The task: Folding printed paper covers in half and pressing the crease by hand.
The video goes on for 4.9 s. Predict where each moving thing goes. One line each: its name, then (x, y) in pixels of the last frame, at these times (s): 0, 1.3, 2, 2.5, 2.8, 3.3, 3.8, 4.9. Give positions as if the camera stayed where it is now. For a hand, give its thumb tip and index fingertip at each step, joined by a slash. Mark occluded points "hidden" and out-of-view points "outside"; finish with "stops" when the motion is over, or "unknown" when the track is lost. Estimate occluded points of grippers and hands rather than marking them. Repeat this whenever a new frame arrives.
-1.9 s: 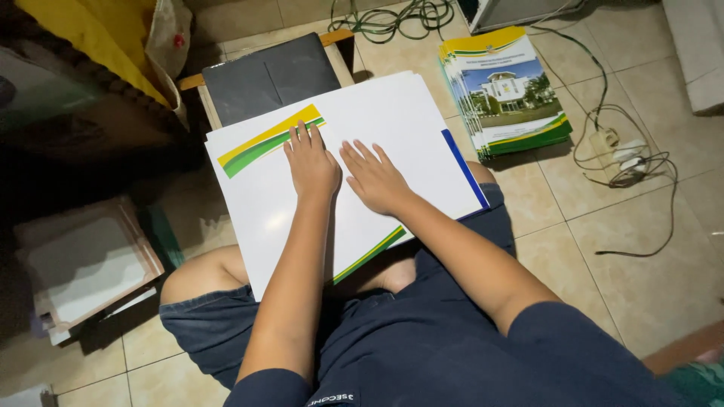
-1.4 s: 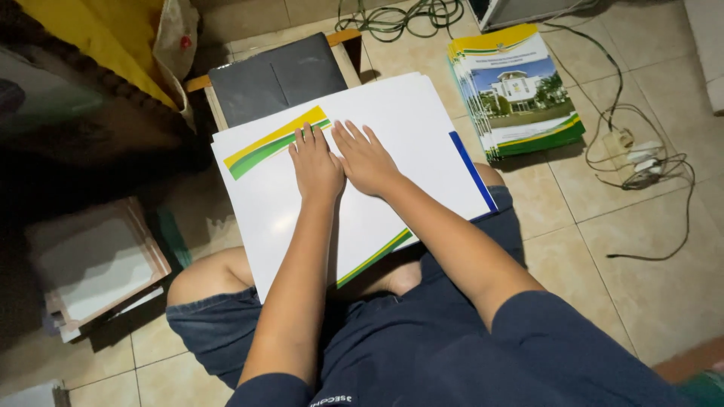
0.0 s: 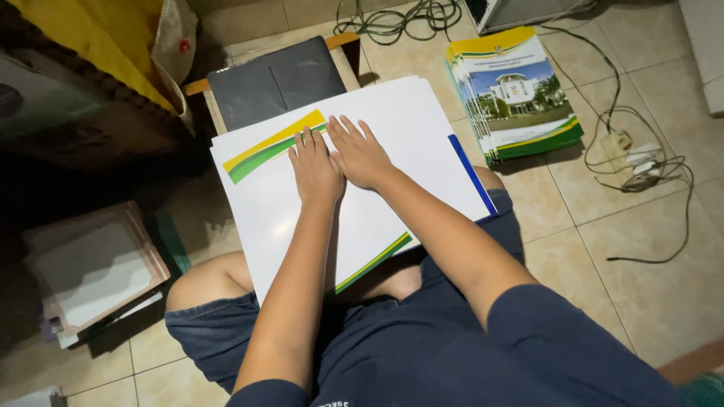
right hand: (332, 151)/(326, 127) (349, 181)/(344, 155) (329, 151)/(323, 127) (347, 177)/(343, 151) (322, 135)/(319, 111) (357, 194)/(353, 167) (332, 154)/(330, 129) (359, 198)/(356, 172)

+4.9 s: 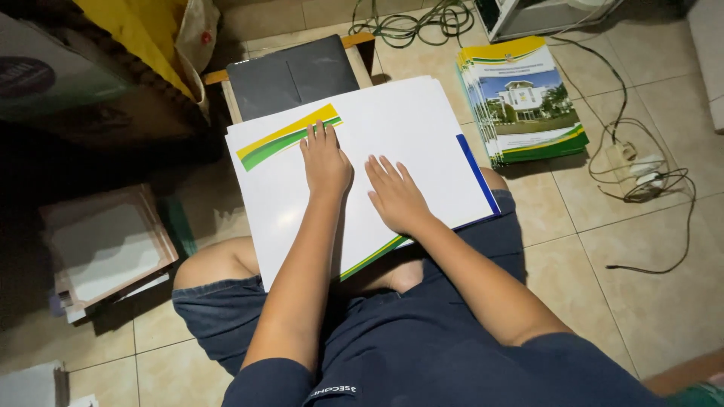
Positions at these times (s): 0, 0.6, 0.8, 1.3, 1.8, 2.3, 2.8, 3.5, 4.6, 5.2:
left hand: (334, 150)/(329, 127) (338, 145)/(330, 127) (340, 149)/(330, 128) (344, 115)/(330, 95) (338, 153)/(329, 125) (340, 153)/(330, 127) (339, 153)/(332, 130) (346, 122)/(328, 102) (353, 135)/(336, 114) (365, 173)/(354, 149)
right hand: (369, 192)/(366, 166) (345, 145)/(345, 121) (370, 177)/(370, 153) (374, 179)/(373, 155) (374, 208)/(372, 180) (347, 147)/(349, 124) (352, 153)/(351, 130) (378, 199)/(377, 172) (378, 207)/(376, 179) (383, 231)/(394, 208)

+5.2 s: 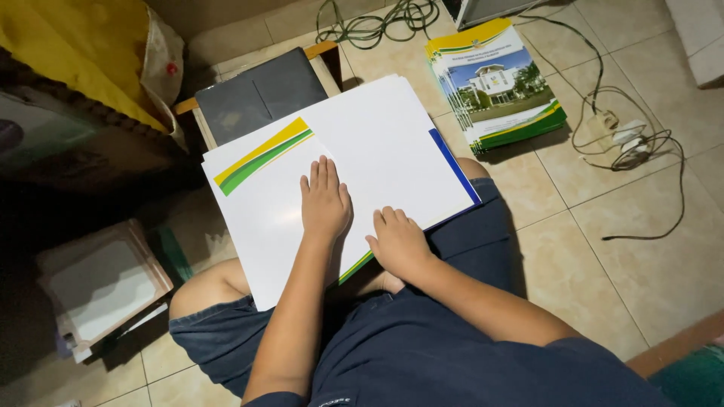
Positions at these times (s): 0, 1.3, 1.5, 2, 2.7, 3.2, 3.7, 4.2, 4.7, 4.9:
printed paper cover with yellow and green bands: (308, 209) (340, 172) (351, 169) (450, 87) (494, 82) stops
left hand: (343, 185)/(330, 163) (348, 206)/(347, 213) (356, 208)/(357, 210) (342, 153)/(349, 155) (338, 165)/(343, 163) stops
right hand: (368, 240)/(377, 215) (407, 219)/(413, 223) (434, 212)/(426, 211) (488, 161)/(492, 151) (506, 135)/(518, 128) (486, 145)/(491, 140) (438, 196)/(460, 177) (435, 203)/(466, 183) (438, 190)/(464, 182) (449, 183)/(460, 173)

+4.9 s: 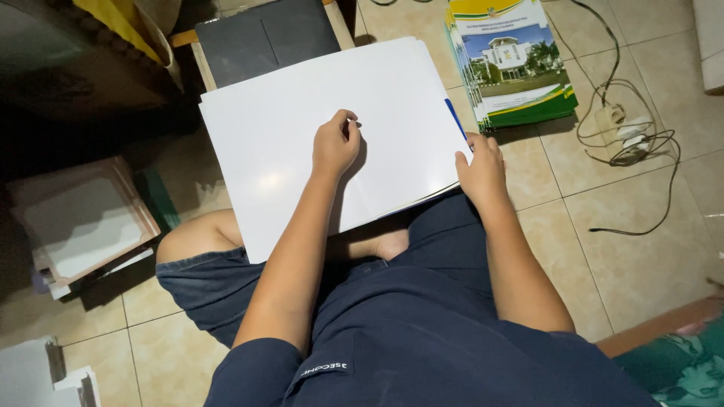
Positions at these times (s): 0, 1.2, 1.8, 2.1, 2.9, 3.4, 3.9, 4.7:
printed paper cover with yellow and green bands: (335, 145) (338, 144) (326, 139) (292, 156) (304, 160) (306, 160) stops
left hand: (351, 125)/(355, 122) (352, 125)/(356, 123) (333, 126)/(334, 124) (237, 176)/(248, 164) (269, 172)/(229, 147) (354, 115)/(343, 88) (332, 115)/(325, 89) (332, 109)/(327, 93)
right hand: (457, 153)/(469, 145) (467, 154)/(473, 156) (370, 265)/(364, 236) (401, 179)/(391, 149) (374, 166)/(362, 143) (377, 163)/(363, 141) (358, 166)/(355, 138) (353, 141)/(345, 112)

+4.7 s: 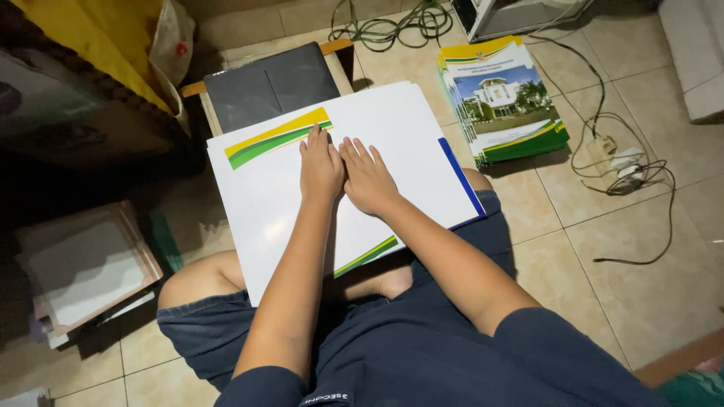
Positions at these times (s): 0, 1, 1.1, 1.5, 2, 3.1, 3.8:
right hand: (350, 176)/(342, 149) (338, 152)/(336, 124) (346, 164)/(342, 136) (348, 175)/(346, 147) (348, 187)/(350, 160) (348, 166)/(332, 140) (349, 184)/(343, 157)

